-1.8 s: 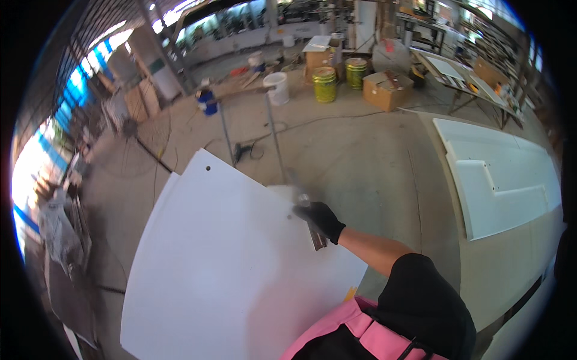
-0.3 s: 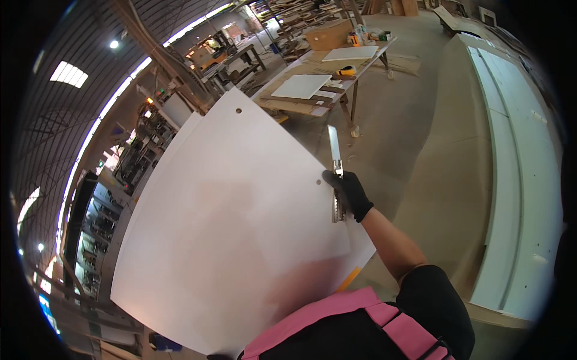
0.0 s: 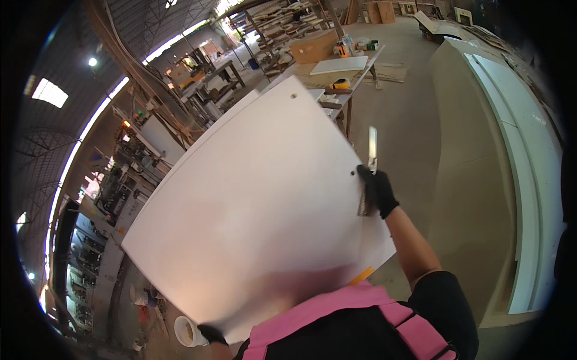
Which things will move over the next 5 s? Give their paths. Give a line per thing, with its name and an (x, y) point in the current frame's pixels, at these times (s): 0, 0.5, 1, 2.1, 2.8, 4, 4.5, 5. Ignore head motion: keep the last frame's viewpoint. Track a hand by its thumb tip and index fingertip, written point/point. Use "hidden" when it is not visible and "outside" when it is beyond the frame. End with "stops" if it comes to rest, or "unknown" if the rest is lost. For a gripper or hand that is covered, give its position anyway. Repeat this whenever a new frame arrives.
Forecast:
large white panel with orange tape: (261, 207) (308, 160) (325, 140) (310, 113) (305, 110) (305, 110) (305, 110) hidden
metal utility knife: (371, 173) (390, 136) (390, 116) (348, 108) (359, 139) hidden (384, 211) (336, 253)
left hand: (216, 325)/(208, 322) (242, 232)/(238, 227) (256, 181)/(252, 184) (291, 111)/(285, 107) (295, 129)/(295, 122) (345, 156)/(348, 158) (316, 173)/(314, 176) (363, 159)/(363, 160)
right hand: (360, 166)/(359, 177) (384, 129)/(386, 138) (385, 111)/(386, 120) (344, 108)/(344, 111) (353, 137)/(352, 141) (384, 199)/(382, 203) (374, 207)/(372, 211) (334, 241)/(328, 247)

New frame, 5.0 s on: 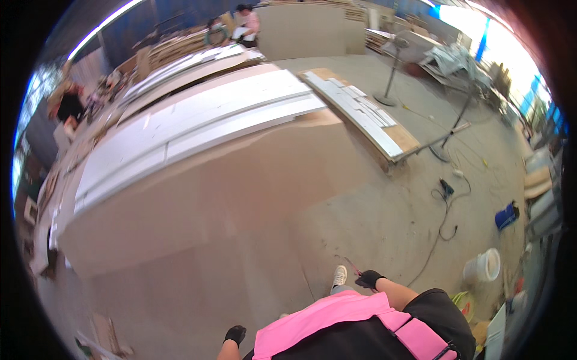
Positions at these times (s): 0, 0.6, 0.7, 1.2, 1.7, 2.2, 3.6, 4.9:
metal utility knife: (360, 274) (411, 243) (408, 238) (430, 204) (409, 160) (404, 147) (398, 153) (390, 118)
long narrow white board: (347, 112) (347, 112) (347, 112) (347, 112) (347, 112) (347, 112) (359, 125) (308, 56)
left hand: (244, 332)/(244, 332) (339, 238)/(341, 235) (350, 223)/(351, 222) (383, 164)/(383, 165) (369, 145)/(368, 147) (372, 146)/(368, 149) (383, 142)/(380, 146) (368, 66)/(365, 68)
right hand: (354, 284)/(361, 285) (403, 245)/(404, 249) (401, 239)/(401, 243) (424, 203)/(424, 208) (404, 159)/(406, 163) (401, 145)/(400, 148) (393, 152)/(396, 154) (390, 121)/(387, 120)

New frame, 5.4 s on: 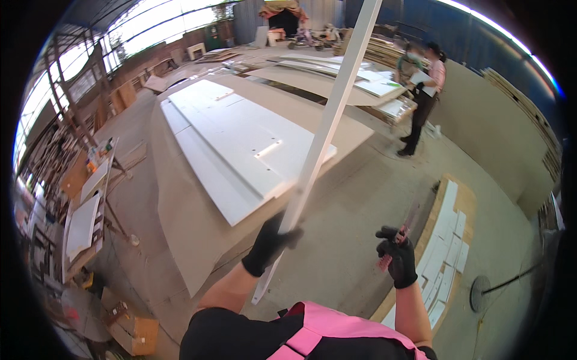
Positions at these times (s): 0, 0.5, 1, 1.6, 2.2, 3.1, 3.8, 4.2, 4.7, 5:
metal utility knife: (400, 237) (270, 159) (236, 150) (227, 156) (268, 136) (291, 137) (316, 135) (348, 133) (356, 121) (387, 121)
long narrow white board: (330, 121) (245, 125) (221, 128) (219, 124) (255, 136) (245, 183) (249, 162) (273, 157) (292, 166) (294, 170)
left hand: (301, 231)/(302, 223) (251, 270)/(255, 265) (259, 226)/(263, 226) (258, 226)/(256, 231) (221, 281)/(208, 267) (192, 250)/(183, 231) (202, 204)/(196, 190) (230, 175)/(222, 167) (216, 179)/(213, 172) (214, 179)/(209, 172)
right hand: (386, 245)/(384, 230) (264, 169)/(253, 157) (227, 157)/(235, 159) (219, 159)/(225, 165) (261, 139)/(258, 141) (287, 140)/(285, 140) (313, 135)/(311, 140) (343, 136)/(342, 136) (357, 125)/(356, 125) (383, 125)/(385, 125)

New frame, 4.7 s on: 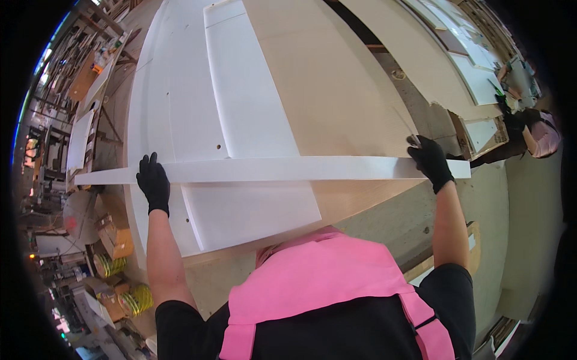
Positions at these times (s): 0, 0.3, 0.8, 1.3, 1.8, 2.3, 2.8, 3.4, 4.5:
metal utility knife: (415, 141) (462, 160) (447, 250) (414, 322) (271, 340) (217, 287) (140, 243) hidden (155, 307)
long narrow white board: (266, 168) (270, 172) (232, 176) (236, 146) (194, 193) (165, 154) (142, 153) stops
left hand: (157, 166)/(154, 154) (156, 164)/(152, 152) (168, 155)/(159, 145) (203, 128)/(198, 113) (187, 175)/(176, 153) (156, 230)/(154, 215) (125, 232)/(128, 219) (122, 192)/(127, 180) (150, 273)/(158, 282)
right hand: (413, 152)/(411, 144) (452, 162)/(455, 161) (458, 201)/(460, 211) (406, 322)/(411, 319) (258, 339)/(262, 324) (207, 279)/(214, 270) (138, 238)/(141, 227) (160, 199)/(163, 194) (157, 312)/(160, 305)

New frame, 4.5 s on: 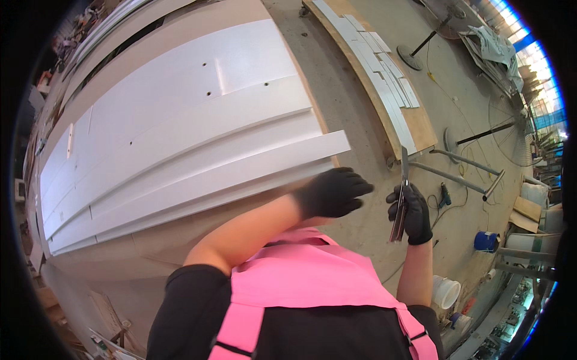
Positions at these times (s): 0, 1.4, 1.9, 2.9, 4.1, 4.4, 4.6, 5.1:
metal utility knife: (402, 193) (352, 152) (323, 166) (216, 194) (125, 225) (118, 227) (119, 226) (88, 242)
left hand: (355, 200)/(364, 184) (250, 184)/(247, 162) (252, 182)/(249, 158) (146, 215)/(131, 195) (98, 235)/(88, 217) (101, 234)/(91, 216) (79, 240)/(70, 226) (79, 244)/(72, 228)
right hand: (407, 186)/(396, 188) (356, 154)/(358, 156) (318, 171)/(326, 171) (213, 198)/(225, 198) (126, 230)/(130, 231) (121, 232)/(122, 231) (121, 233)/(123, 232) (87, 245)/(91, 246)

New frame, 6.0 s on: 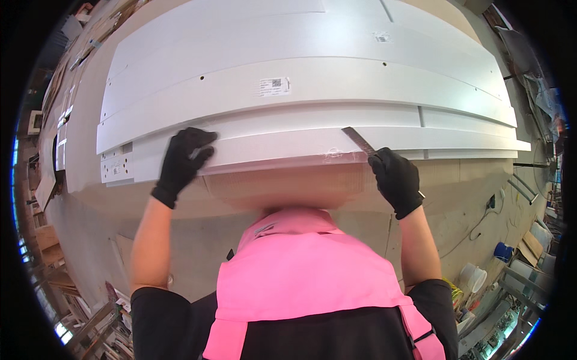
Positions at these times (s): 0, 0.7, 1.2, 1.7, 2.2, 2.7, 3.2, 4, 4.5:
metal utility knife: (374, 156) (230, 170) (194, 179) (369, 281) (397, 202) (449, 173) (538, 170) (291, 120) (407, 106)
long narrow white board: (424, 138) (424, 138) (424, 138) (419, 129) (410, 141) (458, 123) (509, 83) (256, 139) (264, 133)
left hand: (217, 151)/(217, 136) (209, 142)/(213, 136) (213, 139)/(217, 133) (211, 158)/(226, 132) (216, 195)/(225, 161) (259, 215)/(244, 172) (337, 192)/(360, 169) (160, 165)/(168, 163) (274, 148)/(267, 119)
right hand: (366, 162)/(369, 163) (226, 174)/(238, 176) (194, 186)/(200, 184) (364, 296)/(368, 293) (408, 196)/(401, 193) (471, 159)/(465, 155) (560, 165)/(556, 120) (284, 137)/(303, 135) (392, 114)/(387, 108)

